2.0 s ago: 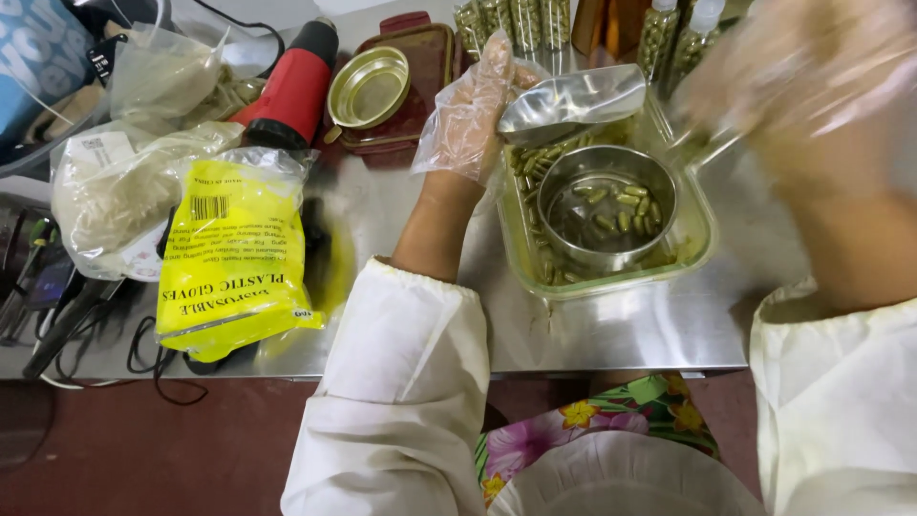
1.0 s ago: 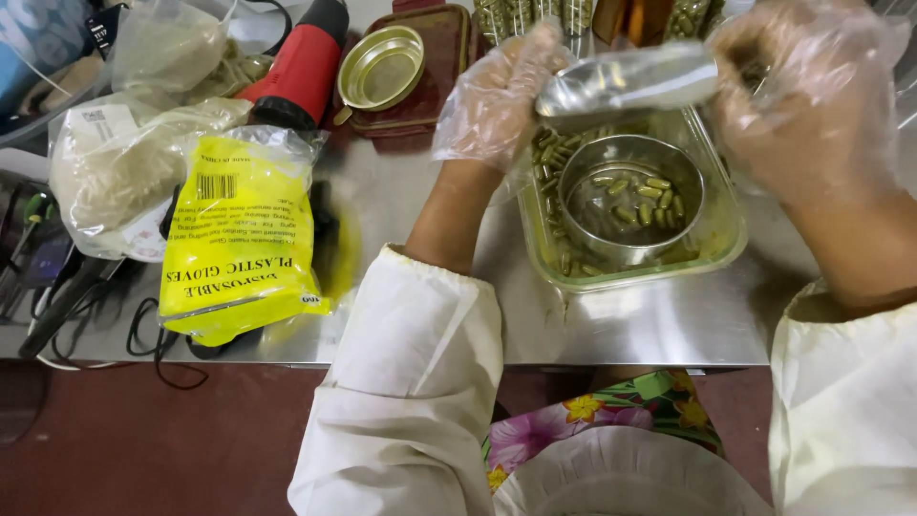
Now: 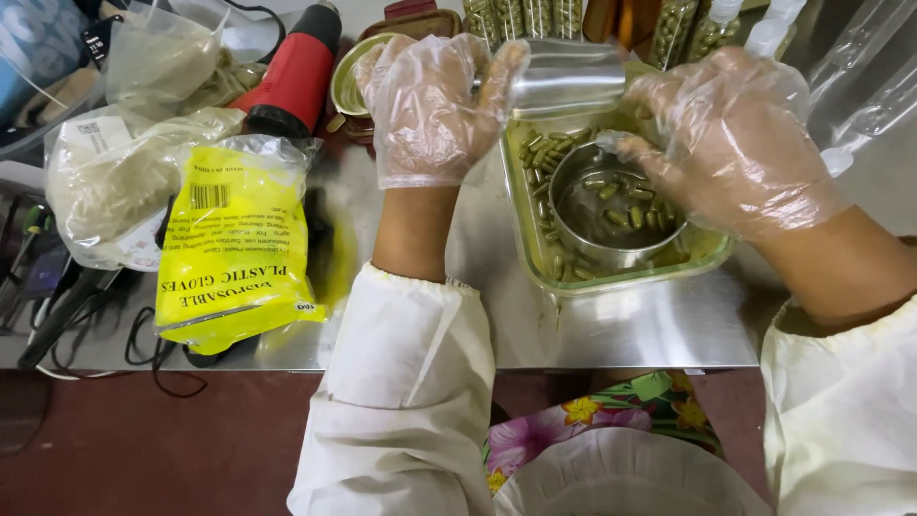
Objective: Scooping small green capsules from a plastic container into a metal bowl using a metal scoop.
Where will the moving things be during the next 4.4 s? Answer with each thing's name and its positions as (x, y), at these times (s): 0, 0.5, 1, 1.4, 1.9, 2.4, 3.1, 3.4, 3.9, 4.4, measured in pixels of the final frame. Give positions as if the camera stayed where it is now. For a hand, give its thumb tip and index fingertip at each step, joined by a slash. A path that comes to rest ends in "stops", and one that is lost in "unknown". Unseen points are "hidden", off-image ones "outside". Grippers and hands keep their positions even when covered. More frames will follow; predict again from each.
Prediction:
metal scoop: (565, 77) (582, 111) (568, 121) (590, 194) (583, 207) (595, 226) (572, 216) (592, 197) (598, 206) (595, 214)
round metal sieve bowl: (618, 204) (618, 204) (618, 204) (614, 231) (612, 212) (600, 219) (600, 212) stops
left hand: (521, 50)/(478, 87) (538, 72)/(510, 113) (525, 69)/(478, 103) (458, 69)/(513, 55) (572, 148)/(602, 83) (608, 110)/(592, 109) (571, 178)/(514, 182) (574, 190)/(542, 168) (547, 157)/(531, 169) (543, 206)/(524, 226)
right hand: (620, 151)/(635, 99) (721, 100)/(758, 59) (823, 141)/(806, 41) (685, 137)/(690, 131) (636, 164)/(624, 138) (629, 149)/(604, 121) (623, 149)/(599, 130) (625, 145)/(601, 132) (627, 151)/(610, 133) (624, 143)/(614, 135)

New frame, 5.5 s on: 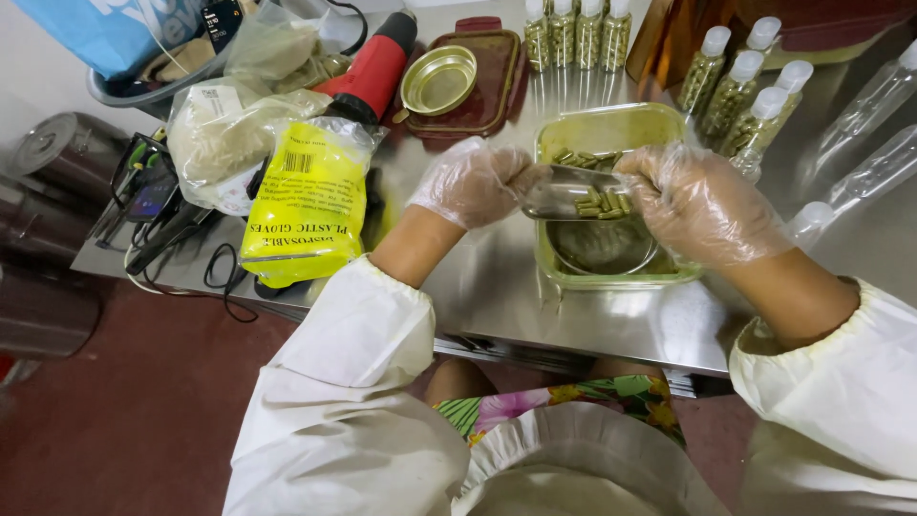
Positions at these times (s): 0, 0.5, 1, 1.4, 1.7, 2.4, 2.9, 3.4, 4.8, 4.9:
metal scoop: (576, 195) (599, 165) (605, 171) (600, 163) (597, 158) (607, 149) (618, 143) (612, 138) (571, 97) (566, 115)
uncapped clear bottle of capsules: (742, 172) (742, 172) (742, 172) (742, 172) (742, 172) (742, 172) (742, 172) (735, 170) (648, 166) (640, 171)
left hand: (542, 168)/(502, 182) (584, 132)/(550, 146) (592, 132)/(556, 158) (588, 122)/(571, 146) (597, 150)/(589, 126) (598, 187)/(588, 128) (612, 174)/(583, 112) (606, 176)/(577, 111) (568, 140)/(532, 76) (555, 152)/(525, 88)
right hand: (642, 156)/(631, 144) (637, 165)/(644, 134) (588, 204)/(634, 128) (618, 203)/(626, 122) (624, 191)/(631, 135) (616, 168)/(648, 108) (798, 116)/(825, 96) (706, 169)/(727, 154) (602, 188)/(607, 168) (584, 184)/(601, 184)

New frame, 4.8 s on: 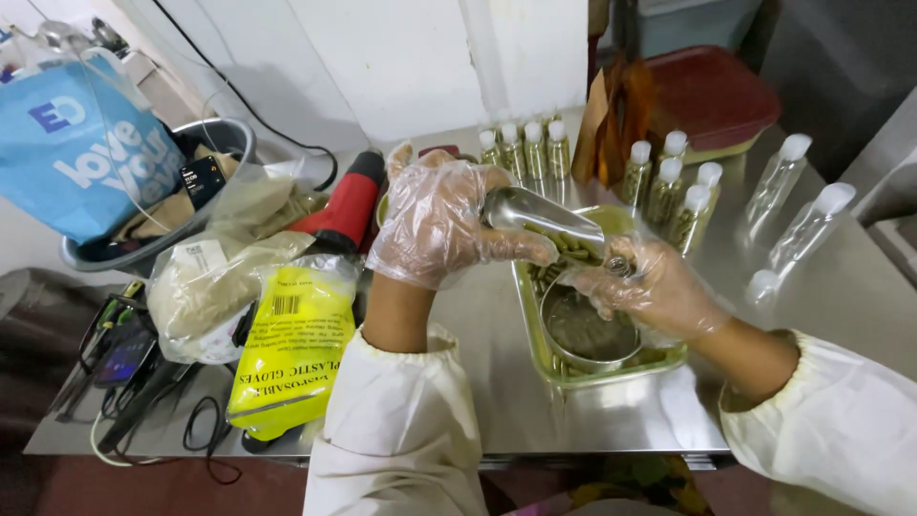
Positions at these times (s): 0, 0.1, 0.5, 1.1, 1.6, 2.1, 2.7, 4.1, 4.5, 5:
metal scoop: (542, 222) (539, 235) (545, 235) (546, 227) (545, 230) (545, 230) (555, 209) (536, 197) (533, 196) (536, 237)
round metal sieve bowl: (590, 321) (590, 321) (590, 321) (590, 321) (590, 321) (590, 321) (590, 321) (593, 319) (582, 285) (626, 211)
uncapped clear bottle of capsules: (619, 268) (613, 273) (613, 271) (610, 273) (607, 276) (608, 279) (652, 280) stops
left hand: (548, 259)/(504, 207) (537, 268)/(499, 215) (534, 265)/(510, 203) (539, 246)/(507, 187) (543, 247)/(504, 194) (545, 243)/(507, 205) (557, 237)/(519, 198) (545, 230)/(497, 192) (542, 224)/(493, 191) (548, 259)/(513, 233)
right hand: (584, 292)/(584, 273) (568, 291)/(582, 288) (571, 294)/(570, 271) (570, 288)/(586, 305) (578, 291)/(589, 305) (581, 296)/(574, 281) (622, 249)/(620, 269) (609, 283)/(590, 261) (614, 242)/(606, 228) (670, 165)/(669, 154)

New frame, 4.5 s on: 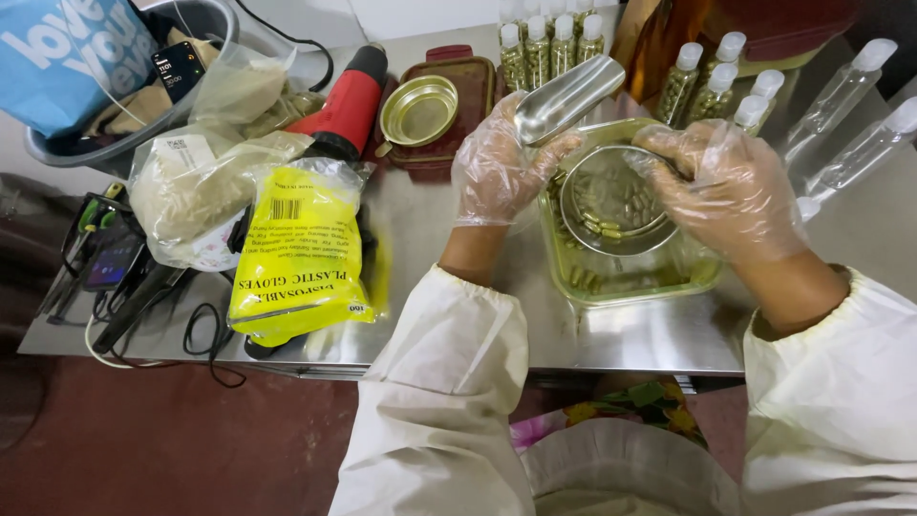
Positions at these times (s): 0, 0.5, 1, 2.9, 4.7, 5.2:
metal scoop: (566, 100) (569, 145) (621, 173) (567, 128) (574, 129) (569, 135)
round metal sieve bowl: (619, 199) (687, 110) (643, 96) (622, 246) stops
uncapped clear bottle of capsules: (733, 182) (733, 182) (733, 182) (733, 182) (742, 144) (649, 153)
left hand: (574, 132)/(519, 94) (582, 170)/(541, 142) (627, 202)/(567, 180) (571, 160)/(523, 119) (575, 158)/(528, 119) (581, 163)/(530, 109)
right hand: (655, 155)/(649, 138) (743, 59)/(744, 44) (722, 56)/(691, 39) (703, 76)/(709, 85) (733, 145)/(734, 124) (628, 174)/(625, 156)

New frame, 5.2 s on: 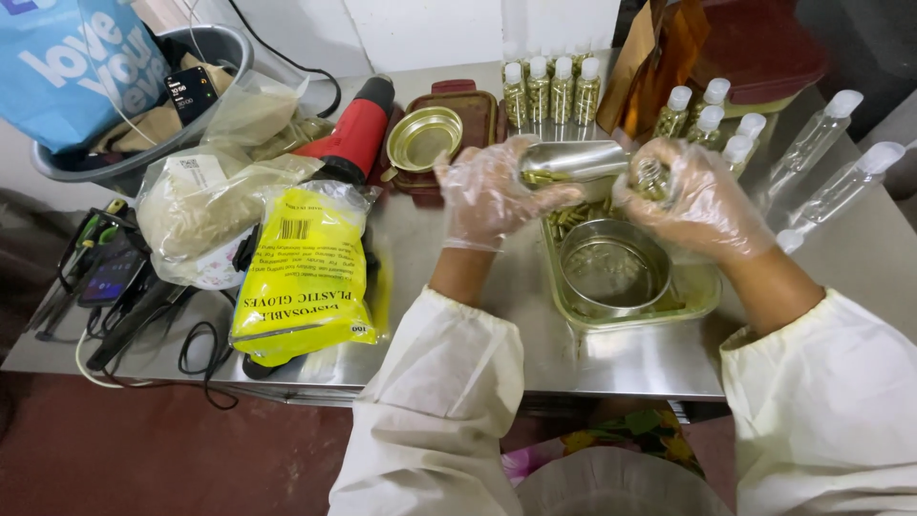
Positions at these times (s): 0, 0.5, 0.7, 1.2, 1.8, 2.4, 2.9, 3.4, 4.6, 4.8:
metal scoop: (570, 163) (556, 179) (564, 185) (560, 193) (567, 198) (575, 198) (583, 179) (577, 190) (570, 200) (569, 198)
uncapped clear bottle of capsules: (652, 181) (614, 234) (631, 216) (620, 229) (625, 231) hidden hidden hidden (607, 234) (606, 233)
left hand: (582, 190)/(533, 139) (529, 193)/(508, 183) (503, 192)/(518, 190) (438, 164)/(482, 175) (543, 226)/(538, 171) (475, 177)/(482, 128) (506, 118)/(514, 122) (580, 209)/(578, 180) (590, 220)/(587, 180) (583, 221)/(578, 176)
right hand: (626, 201)/(624, 185) (593, 269)/(583, 245) (586, 239)/(583, 217) (570, 251)/(607, 219) (580, 248)/(603, 184) (598, 251)/(603, 213) (592, 213)/(605, 197) (579, 229)/(604, 210) (579, 273)/(590, 201) (580, 272)/(590, 200)

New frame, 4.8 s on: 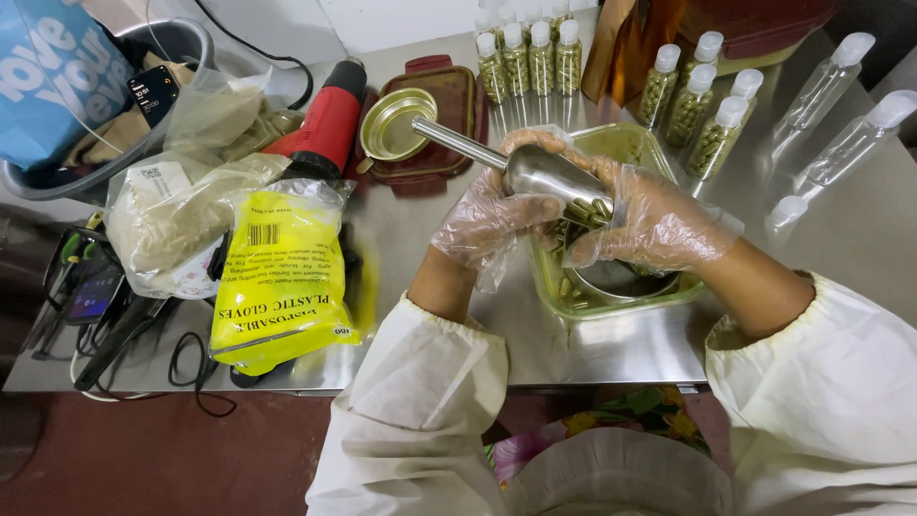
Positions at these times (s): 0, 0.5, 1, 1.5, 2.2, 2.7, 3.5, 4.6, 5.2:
metal scoop: (552, 178) (553, 178) (549, 181) (551, 183) (521, 158) (519, 176) (545, 166) stops
uncapped clear bottle of capsules: (593, 214) (591, 218) (588, 223) (618, 218) (676, 208) (700, 204) (669, 230) (589, 145) (584, 150)
left hand: (565, 203)/(559, 153) (578, 193)/(567, 159) (562, 199)/(557, 145) (565, 197)/(563, 145) (491, 141)/(517, 120) (491, 131)/(496, 122) (634, 205)/(612, 123) (622, 175)/(596, 126) (619, 178)/(599, 116)
right hand: (569, 256)/(578, 176) (568, 253)/(574, 175) (567, 250)/(570, 173) (576, 249)/(576, 173) (691, 110)/(673, 94) (740, 71)/(705, 94) (779, 114)/(648, 134) (666, 182)/(621, 174) (623, 241)/(625, 248)

